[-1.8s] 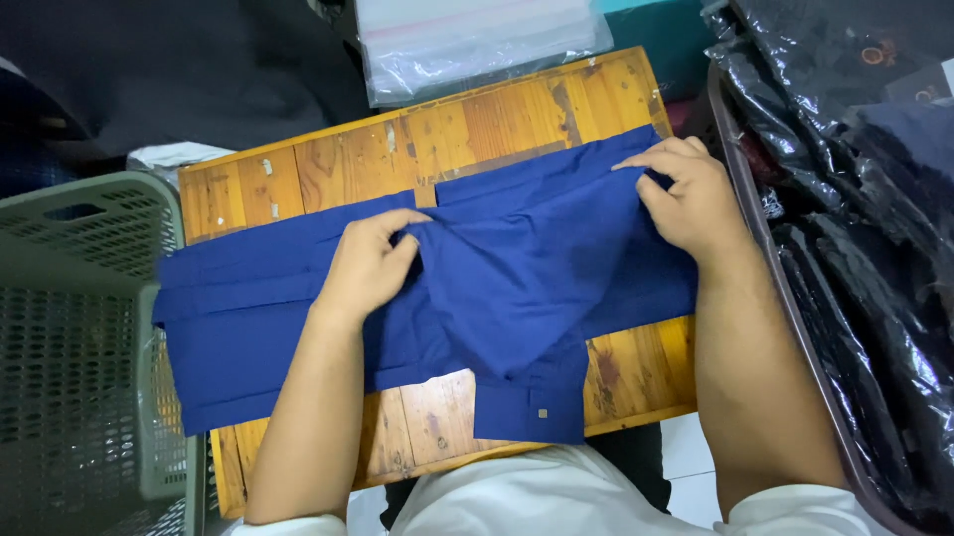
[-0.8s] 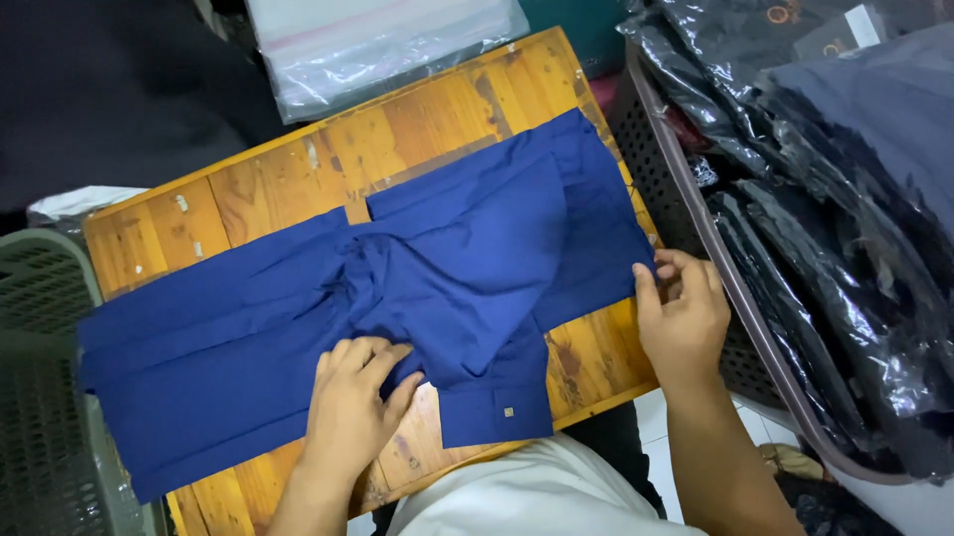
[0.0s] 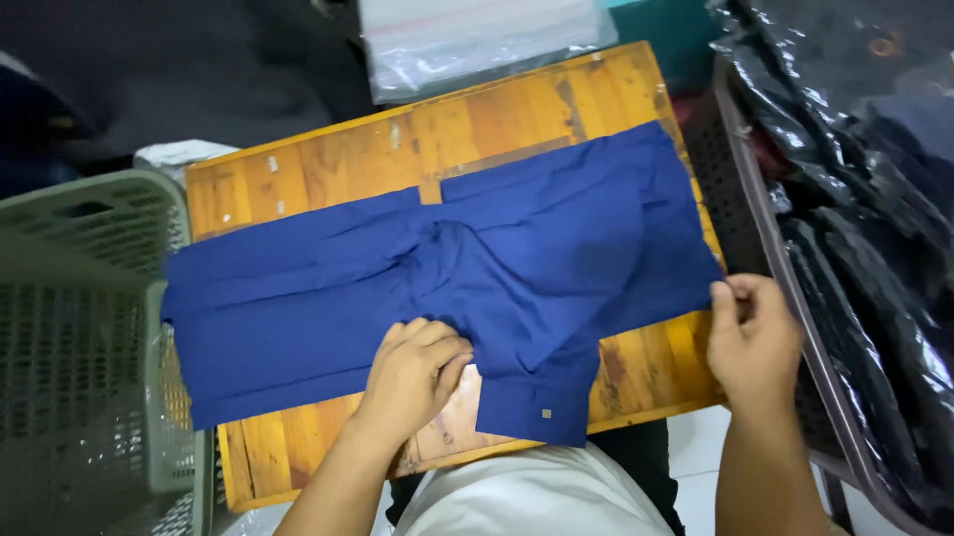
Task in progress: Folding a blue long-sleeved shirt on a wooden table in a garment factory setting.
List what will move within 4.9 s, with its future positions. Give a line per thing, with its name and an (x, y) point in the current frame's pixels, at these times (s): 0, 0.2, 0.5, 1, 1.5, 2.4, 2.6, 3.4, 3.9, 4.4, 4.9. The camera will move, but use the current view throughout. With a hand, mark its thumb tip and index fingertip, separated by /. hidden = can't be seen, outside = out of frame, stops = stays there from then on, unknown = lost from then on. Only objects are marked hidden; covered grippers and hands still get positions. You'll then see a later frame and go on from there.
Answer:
left hand: (466, 352)/(470, 358) (466, 359)/(470, 358) (445, 304)/(438, 299) (466, 315)/(473, 315) (506, 348)/(513, 358) (446, 288)/(452, 261) (433, 274)/(438, 261) (500, 345)/(480, 297) (481, 326)/(491, 315) (467, 273)/(452, 241) (443, 213)/(418, 187)
right hand: (722, 287)/(730, 281) (722, 286)/(728, 278) (631, 279)/(662, 246) (641, 260)/(653, 230) (629, 267)/(626, 242) (617, 222)/(636, 170) (630, 195)/(621, 171) (659, 254)/(675, 213) (667, 261)/(666, 225) (647, 239)/(648, 201) (597, 184)/(599, 136)

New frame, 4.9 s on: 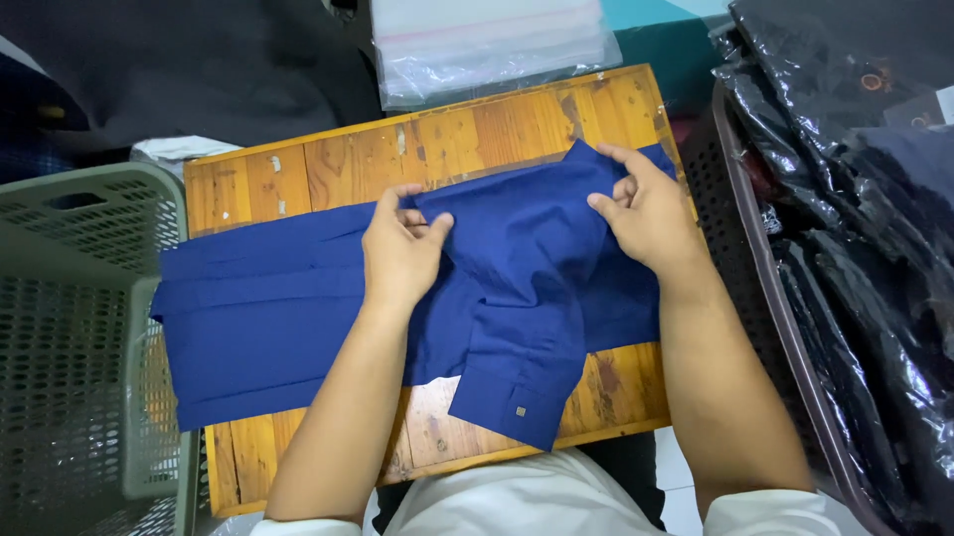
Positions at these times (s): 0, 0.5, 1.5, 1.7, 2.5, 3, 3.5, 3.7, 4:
left hand: (446, 222)/(422, 195) (462, 268)/(456, 244) (454, 319)/(452, 287) (467, 328)/(464, 301) (475, 327)/(458, 292) (481, 322)/(477, 294) (488, 339)/(484, 320) (474, 344)/(464, 310) (466, 339)/(475, 325)
right hand: (596, 201)/(601, 154) (618, 239)/(619, 210) (584, 333)/(593, 339) (614, 359)/(623, 351) (621, 279)/(623, 252) (651, 269)/(649, 252) (638, 285)/(628, 261) (639, 289)/(632, 279) (635, 293)/(626, 279)

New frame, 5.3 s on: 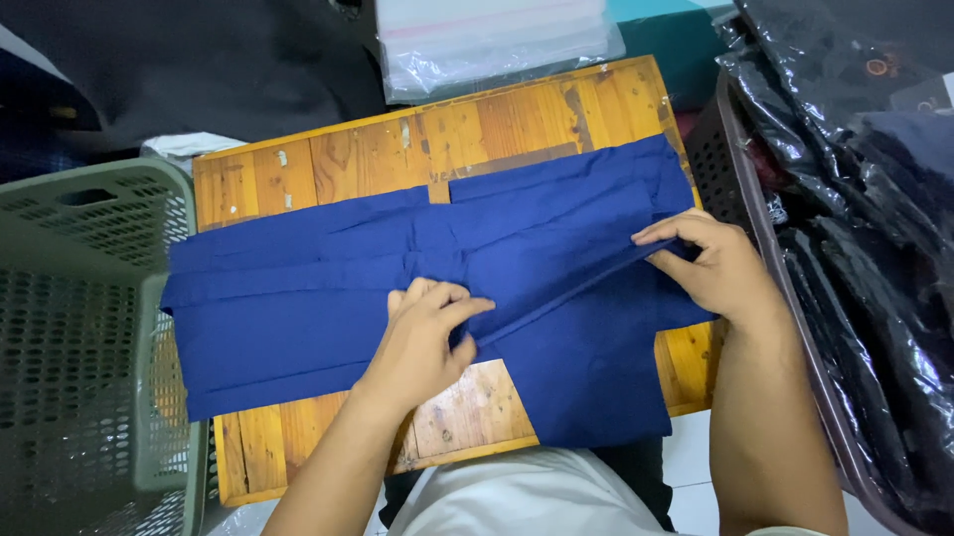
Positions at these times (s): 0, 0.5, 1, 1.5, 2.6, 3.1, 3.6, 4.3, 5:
left hand: (471, 341)/(489, 311) (467, 264)/(470, 259) (446, 222)/(452, 214) (444, 201)/(446, 199) (527, 276)/(513, 223) (502, 372)/(517, 341) (513, 358)/(525, 333) (506, 362)/(533, 331) (506, 356)/(533, 331)
right hand: (647, 253)/(639, 241) (645, 206)/(645, 204) (618, 165)/(627, 166) (605, 157)/(618, 155) (540, 290)/(551, 212) (637, 340)/(649, 308) (576, 418)/(587, 375) (607, 393)/(634, 336) (636, 354)/(652, 322)

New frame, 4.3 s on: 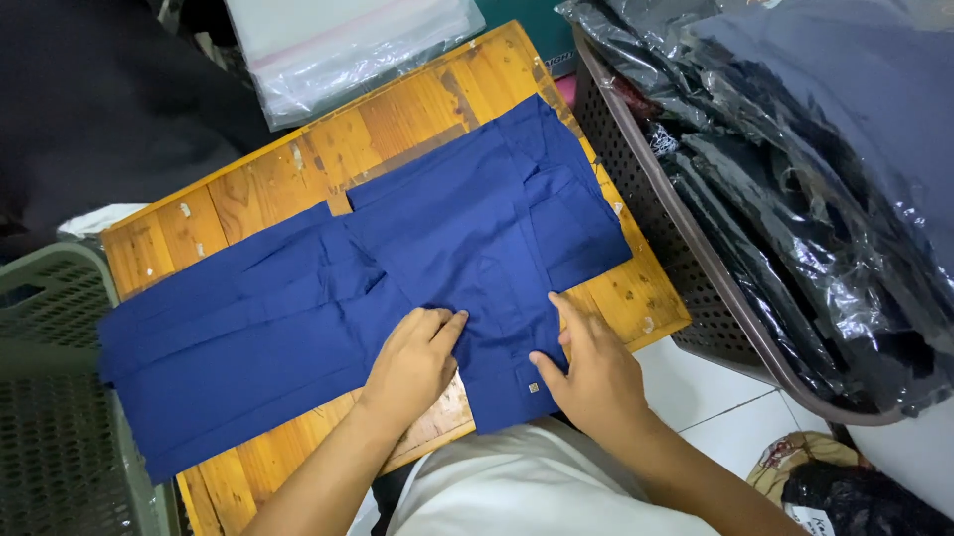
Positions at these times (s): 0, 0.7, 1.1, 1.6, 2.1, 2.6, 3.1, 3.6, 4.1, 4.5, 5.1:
left hand: (446, 352)/(462, 315) (442, 346)/(460, 316) (443, 343)/(457, 317) (445, 341)/(456, 319) (466, 337)/(472, 315) (467, 334)/(473, 310) (436, 311)/(454, 301) (421, 312)/(448, 288) (493, 315)/(494, 271) (505, 279)/(505, 256) (515, 281)/(510, 264)
right hand: (539, 356)/(554, 295) (554, 312)/(565, 278) (565, 283)/(559, 264) (567, 276)/(564, 255) (570, 308)/(583, 271) (563, 309)/(577, 272) (534, 326)/(534, 251) (475, 387)/(486, 331) (467, 385)/(490, 316) (469, 375)/(486, 323) (480, 334)/(481, 289)

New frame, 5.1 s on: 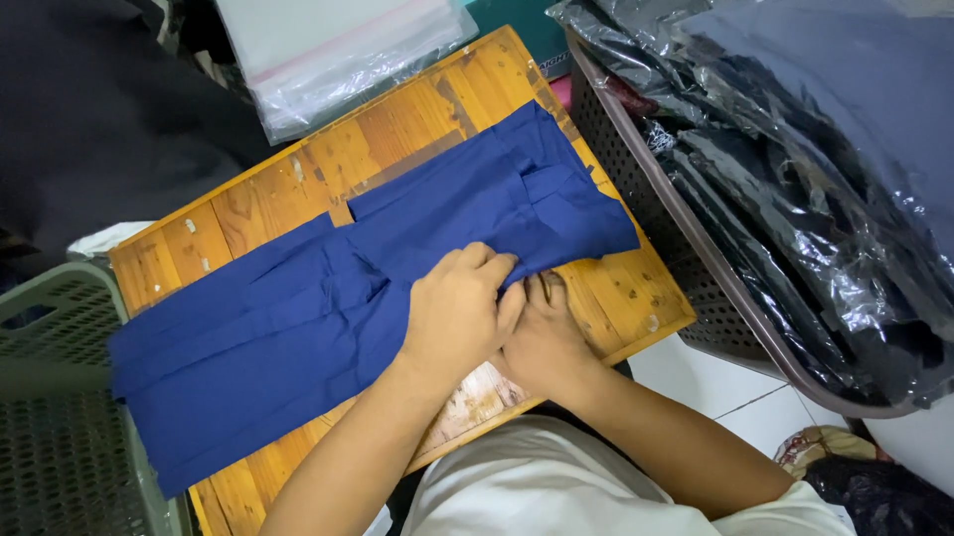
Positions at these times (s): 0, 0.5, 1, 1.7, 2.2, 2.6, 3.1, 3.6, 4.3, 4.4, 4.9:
blue long-sleeved shirt: (380, 301) (377, 297) (377, 298) (377, 295) (376, 295) (376, 295) (375, 295) (371, 291) (370, 297) (370, 297) (346, 312)
left hand: (517, 283)/(512, 267) (529, 311)/(522, 287) (544, 319)/(551, 272) (553, 333)/(558, 275) (500, 278)/(481, 221) (505, 283)/(486, 227) (426, 334)/(388, 277) (400, 353)/(375, 298) (295, 412)/(280, 371) (290, 422)/(276, 380) (234, 457)/(225, 430)
right hand: (485, 337)/(484, 293) (554, 325)/(554, 295) (608, 253)/(626, 236) (598, 256)/(615, 216) (531, 292)/(527, 243) (477, 249)/(465, 194) (471, 261)/(483, 188) (394, 302)/(382, 250) (373, 339)/(349, 279) (376, 343)/(355, 279) (309, 362)/(285, 304)

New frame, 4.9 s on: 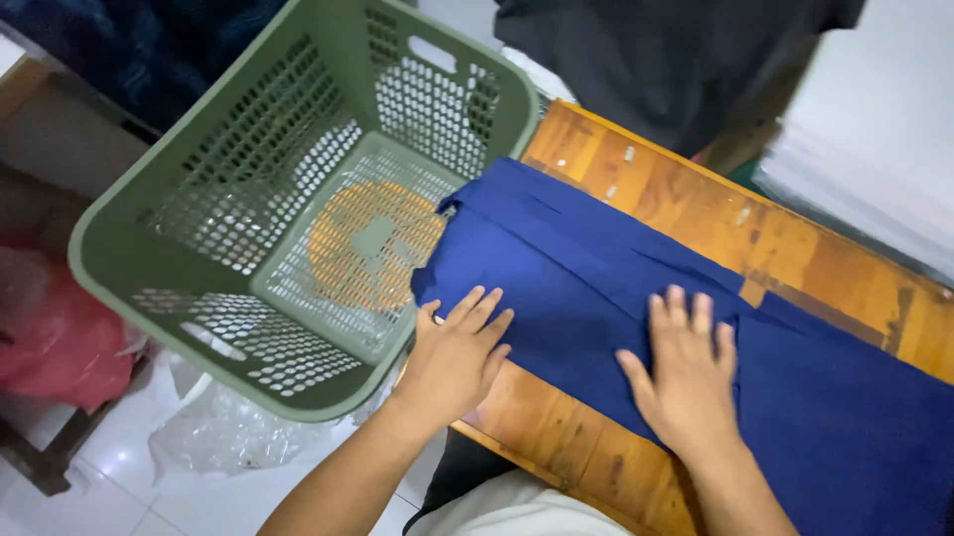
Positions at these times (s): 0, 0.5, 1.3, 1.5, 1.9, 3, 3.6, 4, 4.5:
left hand: (504, 346)/(509, 316) (476, 203)/(485, 188) (465, 198)/(467, 200) (437, 221)/(449, 212) (450, 212)/(469, 194) (438, 238)/(426, 259) (416, 225)/(417, 237) (434, 215)/(435, 224) (388, 143)/(351, 126)
right hand: (623, 354)/(655, 299) (572, 275)/(570, 240) (548, 243)/(532, 226) (595, 278)/(578, 249) (605, 273)/(611, 270) (477, 304)/(483, 252) (472, 308)/(489, 245) (471, 305)/(487, 246) (474, 297)/(489, 243)

